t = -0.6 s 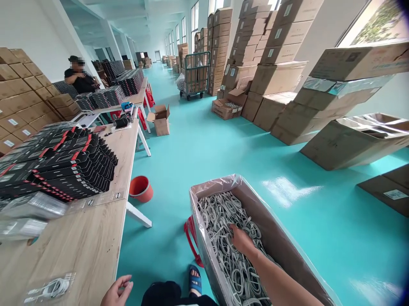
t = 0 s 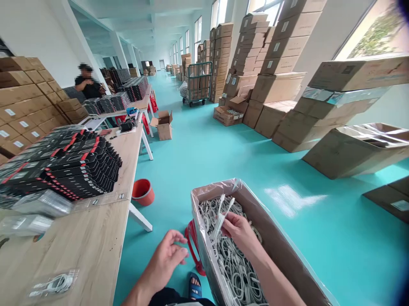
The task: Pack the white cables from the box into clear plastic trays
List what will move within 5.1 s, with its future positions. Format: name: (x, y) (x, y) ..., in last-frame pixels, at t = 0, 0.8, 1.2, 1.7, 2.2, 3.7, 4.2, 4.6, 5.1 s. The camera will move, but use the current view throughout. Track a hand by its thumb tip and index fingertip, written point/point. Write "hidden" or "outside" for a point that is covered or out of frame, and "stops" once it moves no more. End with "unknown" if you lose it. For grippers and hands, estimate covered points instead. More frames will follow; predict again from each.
coiled white cable: (220, 219) (110, 192) (98, 190) (91, 182) (58, 200) (98, 181) (119, 190) (96, 191) (81, 197)
clear plastic tray with round sticker: (116, 197) (116, 197) (116, 197) (116, 197) (116, 197) (116, 197) (119, 196) (92, 209) (79, 208)
left hand: (183, 247)/(184, 242) (98, 198)/(105, 213) (81, 194)/(89, 207) (81, 186)/(89, 189) (49, 203)/(58, 206) (85, 206)/(91, 206) (98, 204)/(96, 212) (73, 206)/(70, 209) (53, 203)/(62, 203)
right hand: (218, 216)/(216, 222) (111, 183)/(109, 185) (98, 188)/(104, 192) (93, 178)/(99, 181) (67, 192)/(76, 195) (96, 182)/(97, 184) (122, 188)/(119, 189) (89, 189)/(95, 192) (69, 194)/(75, 198)

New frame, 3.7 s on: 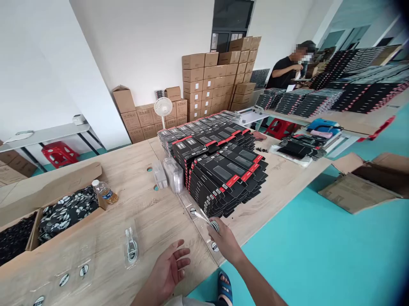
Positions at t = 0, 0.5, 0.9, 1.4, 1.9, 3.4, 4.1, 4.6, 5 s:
coiled white cable: (210, 224) (216, 247) (199, 240) (184, 240) (182, 241) (172, 228) (170, 226) stops
clear plastic tray with round sticker: (212, 243) (209, 246) (180, 239) (173, 240) (173, 232) (169, 227) (168, 226) (168, 222) (167, 220)
left hand: (178, 240)/(182, 240) (188, 241)/(181, 236) (173, 226)/(171, 219) (165, 220)/(169, 221) (163, 220)/(150, 204) (164, 218)/(161, 218) (162, 217)/(160, 216) (160, 212)/(157, 210) (159, 212)/(157, 207)
right hand: (208, 225)/(206, 223) (222, 251)/(217, 245) (196, 228)/(197, 237) (180, 222)/(180, 230) (173, 227)/(179, 231) (171, 229)/(172, 232) (170, 224)/(172, 225) (169, 218)/(171, 221) (169, 212)/(170, 221)

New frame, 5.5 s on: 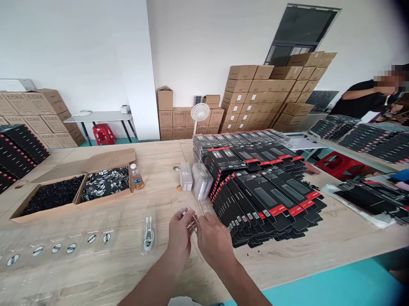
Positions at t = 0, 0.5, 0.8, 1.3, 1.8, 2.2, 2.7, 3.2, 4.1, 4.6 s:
coiled white cable: (192, 223) (192, 224) (189, 228) (188, 233) (183, 235) (183, 241) (187, 252) (191, 249) (150, 231) (147, 234)
clear plastic tray with round sticker: (191, 221) (191, 222) (187, 226) (187, 231) (183, 234) (182, 240) (187, 250) (191, 246) (150, 230) (147, 233)
left hand: (193, 210)/(190, 210) (192, 209)/(189, 214) (182, 205)/(180, 209) (183, 208)/(180, 212) (178, 210)/(176, 213) (179, 215)/(177, 219) (189, 223)/(184, 226) (190, 223)/(188, 218) (146, 228)/(144, 223) (136, 228)/(132, 222)
right hand: (200, 220)/(199, 227) (198, 222)/(197, 228) (198, 237)/(195, 232) (196, 239)/(198, 229) (191, 238)/(195, 232) (187, 245)/(190, 245) (188, 240)/(189, 234) (192, 236)/(191, 231) (158, 237)/(160, 226) (158, 242)/(159, 235)

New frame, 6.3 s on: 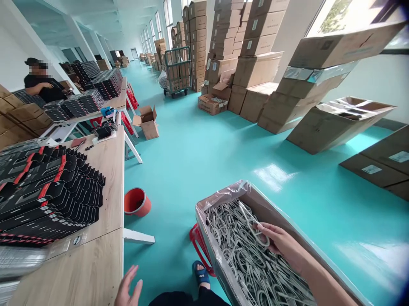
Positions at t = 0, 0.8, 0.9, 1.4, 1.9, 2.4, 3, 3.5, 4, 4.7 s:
coiled white cable: (257, 229) (49, 268) (38, 265) (17, 239) outside outside outside (5, 259) (17, 257) (44, 251)
left hand: (138, 273)/(139, 265) (46, 258)/(66, 259) (27, 266)/(51, 258) (21, 240)/(43, 236) outside/(16, 256) outside outside (3, 265)/(15, 268) (14, 265)/(36, 268) (68, 271)/(75, 269)
right hand: (255, 223)/(252, 230) (32, 259)/(48, 254) (17, 260)/(40, 251) outside/(14, 232) outside outside outside outside outside unknown

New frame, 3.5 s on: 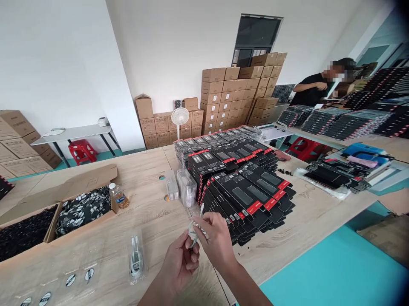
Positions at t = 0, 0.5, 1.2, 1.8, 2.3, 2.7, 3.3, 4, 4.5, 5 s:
coiled white cable: (193, 231) (194, 239) (197, 248) (200, 254) (196, 250) (197, 256) (190, 258) (190, 245) (193, 242) (188, 244)
left hand: (189, 231)/(188, 246) (188, 237)/(186, 255) (181, 259)/(182, 262) (184, 233)/(179, 224) (182, 230)/(183, 235) (183, 232)/(169, 218) (180, 228)/(178, 233) (178, 220)/(175, 225) (186, 224)/(184, 221) (188, 223)/(186, 228)

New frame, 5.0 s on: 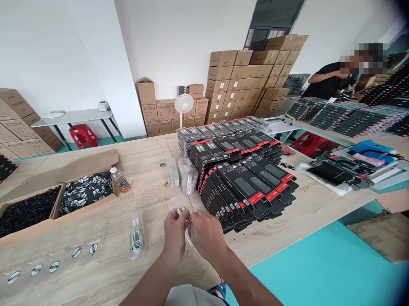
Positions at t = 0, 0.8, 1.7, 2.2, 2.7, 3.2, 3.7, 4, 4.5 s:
coiled white cable: (188, 228) (185, 220) (184, 235) (188, 240) (194, 228) (175, 239) (135, 231) (136, 234) (131, 229)
clear plastic tray with round sticker: (185, 221) (182, 219) (183, 232) (187, 236) (194, 224) (175, 236) (135, 230) (136, 233) (131, 228)
left hand: (188, 209)/(186, 213) (174, 201)/(172, 204) (184, 211)/(180, 213) (188, 213)/(186, 215) (199, 239)/(197, 224) (173, 247)/(164, 224) (135, 235)/(131, 225) (135, 238)/(132, 229) (131, 233)/(126, 222)
right hand: (193, 219)/(191, 224) (194, 229)/(190, 232) (185, 243)/(189, 237) (187, 230)/(189, 231) (196, 221)/(197, 224) (177, 230)/(177, 225) (138, 229)/(138, 224) (140, 227)/(139, 224) (137, 222)/(137, 222)

